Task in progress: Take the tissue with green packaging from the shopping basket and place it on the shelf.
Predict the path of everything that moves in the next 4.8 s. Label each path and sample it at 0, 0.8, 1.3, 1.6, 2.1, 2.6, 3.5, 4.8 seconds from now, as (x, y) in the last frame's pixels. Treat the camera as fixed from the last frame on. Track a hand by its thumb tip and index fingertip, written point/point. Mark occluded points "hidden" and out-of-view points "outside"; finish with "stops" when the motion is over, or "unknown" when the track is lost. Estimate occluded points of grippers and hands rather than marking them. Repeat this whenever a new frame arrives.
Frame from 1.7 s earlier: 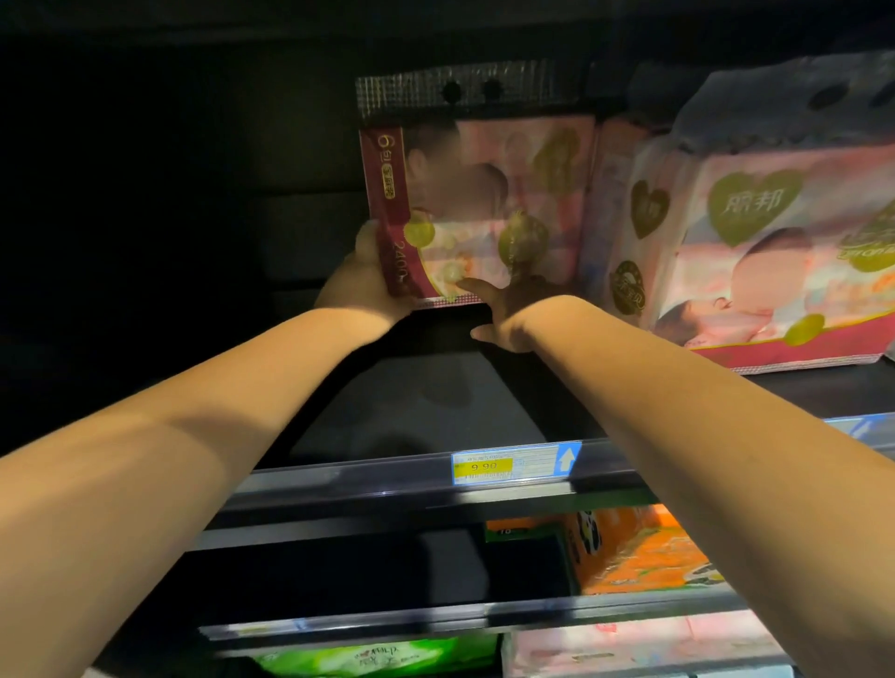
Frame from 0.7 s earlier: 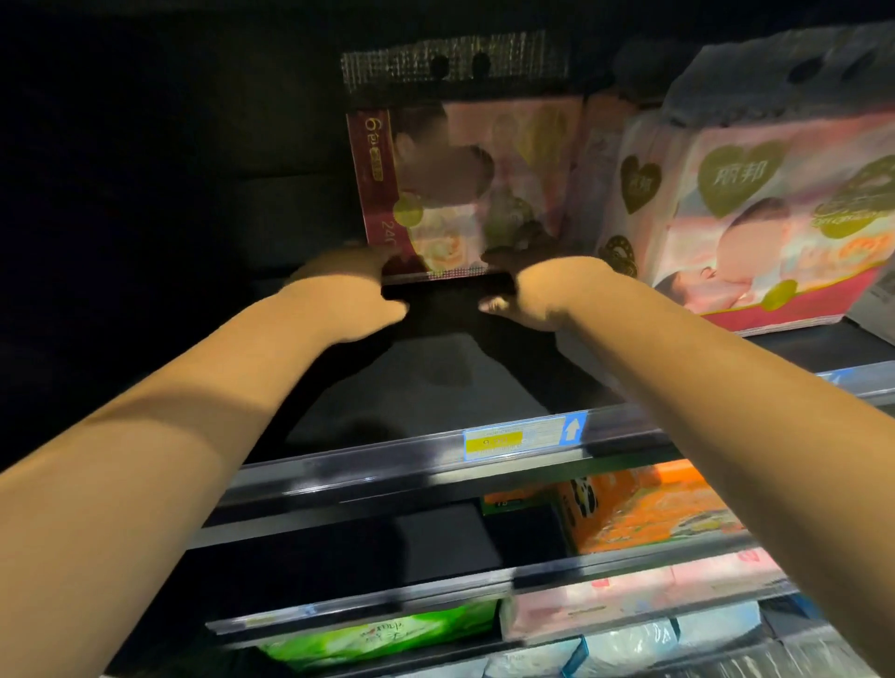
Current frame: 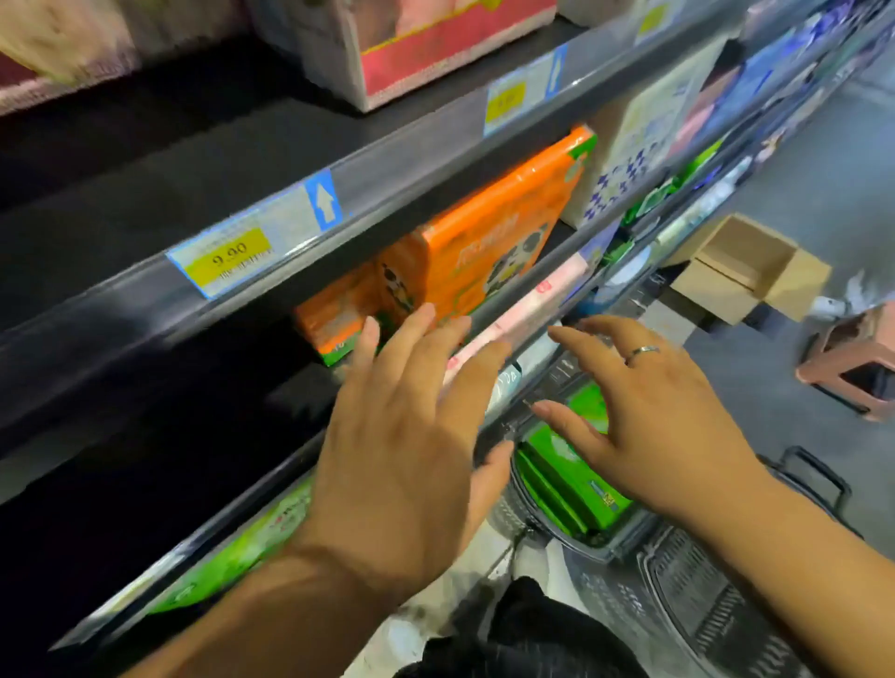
left hand: (503, 444)/(493, 339) (629, 454)/(629, 400) (613, 430)/(617, 397) (581, 457)/(580, 429) (579, 483)/(556, 450) (587, 475)/(548, 446) (585, 472)/(546, 435) (549, 472)/(480, 414)
right hand: (540, 394)/(555, 328) (673, 469)/(684, 433) (640, 459)/(655, 437) (624, 461)/(640, 443) (612, 449)/(635, 417) (611, 449)/(636, 410) (624, 453)/(662, 426) (653, 477)/(697, 424)

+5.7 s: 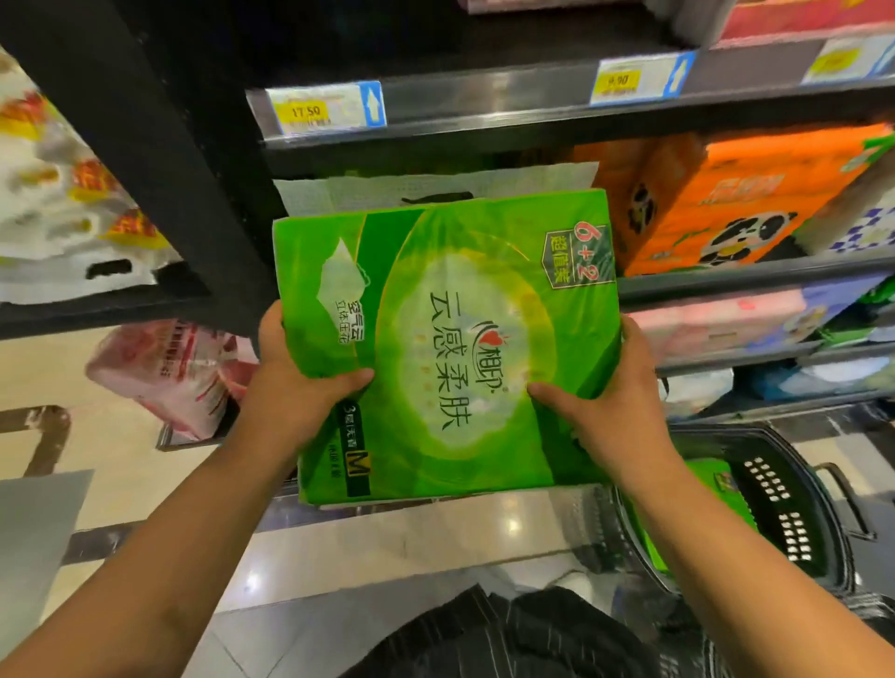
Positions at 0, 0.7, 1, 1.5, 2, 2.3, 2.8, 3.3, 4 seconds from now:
green tissue pack: (454, 350) (413, 103) outside outside outside outside outside outside outside
left hand: (363, 374)/(293, 295) (263, 171)/(89, 19) outside outside outside outside outside (332, 7)/outside outside
right hand: (529, 385)/(600, 310) (544, 152)/(665, 7) outside outside outside outside outside (524, 32)/outside outside/(503, 15)

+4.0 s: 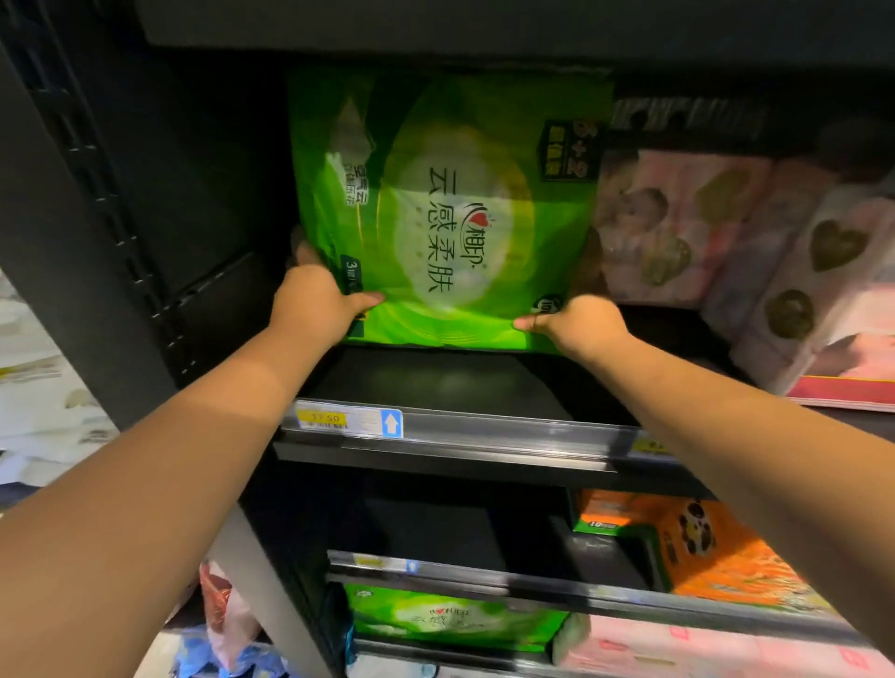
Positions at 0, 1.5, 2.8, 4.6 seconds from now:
green tissue pack: (450, 217) (444, 203) (450, 199) (454, 189)
left hand: (382, 296)/(301, 241) (499, 326)/(564, 251) (536, 302)/(564, 268) (451, 307)/(485, 240)
right hand: (513, 316)/(555, 326) (526, 302)/(567, 221) (594, 261)/(588, 208) (537, 270)/(535, 224)

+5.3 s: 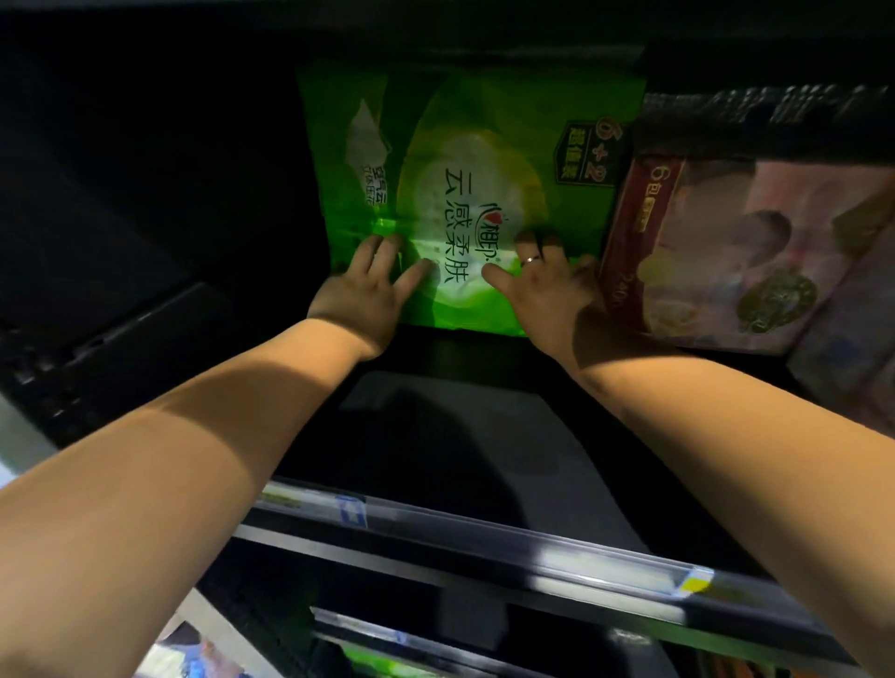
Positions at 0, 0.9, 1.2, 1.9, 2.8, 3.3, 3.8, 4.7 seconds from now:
green tissue pack: (468, 207) (425, 228) stops
left hand: (398, 307)/(426, 245) (429, 405)/(432, 307) outside/(581, 486) outside outside outside outside outside
right hand: (534, 285)/(497, 262) (497, 399)/(564, 332) outside/(686, 553) outside outside outside outside outside

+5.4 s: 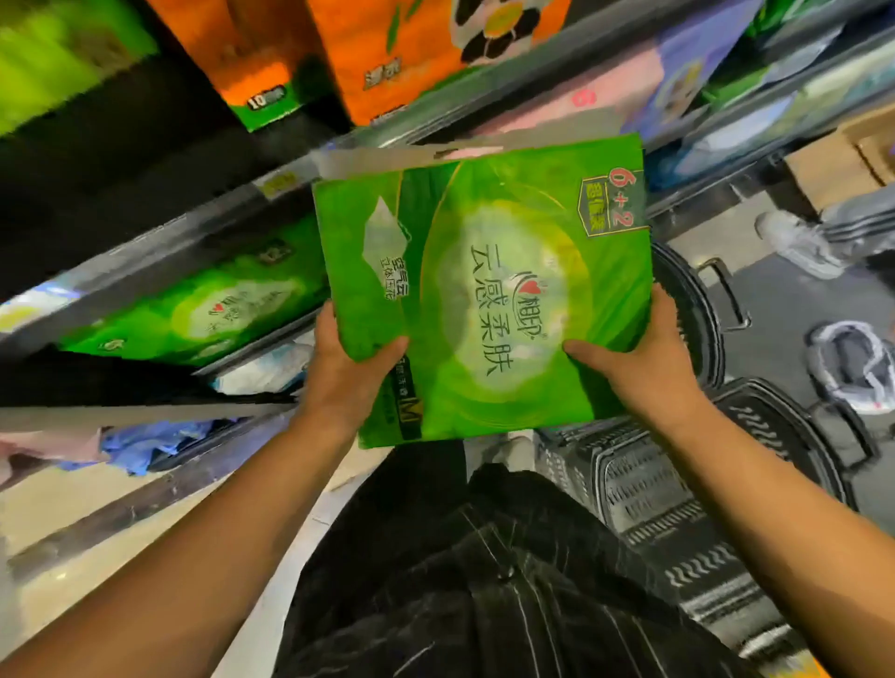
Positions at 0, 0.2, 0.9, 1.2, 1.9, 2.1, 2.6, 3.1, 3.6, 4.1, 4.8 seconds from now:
green tissue pack: (492, 294) (403, 287) outside outside hidden hidden hidden hidden hidden hidden hidden
left hand: (403, 334)/(357, 294) (287, 368)/(223, 317) outside outside unknown
right hand: (573, 346)/(633, 284) (495, 337)/(564, 246) outside/(46, 236) outside unknown

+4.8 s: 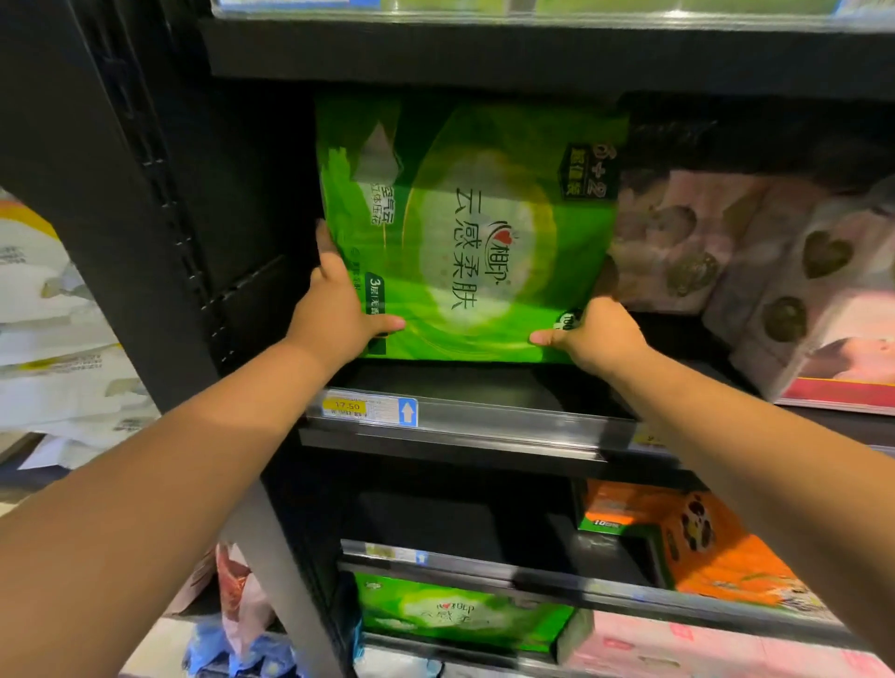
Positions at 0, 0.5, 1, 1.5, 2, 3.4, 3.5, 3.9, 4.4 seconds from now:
green tissue pack: (473, 235) (461, 229) (456, 221) (448, 222) (448, 222) hidden hidden hidden hidden
left hand: (402, 320)/(315, 223) (398, 321)/(409, 251) (375, 298)/(411, 247) (432, 328)/(418, 264) (524, 460)/(529, 355) outside outside outside outside
right hand: (528, 334)/(579, 331) (539, 300)/(583, 316) (500, 351)/(478, 292) (496, 345)/(506, 295) (569, 470)/(608, 411) outside outside outside outside

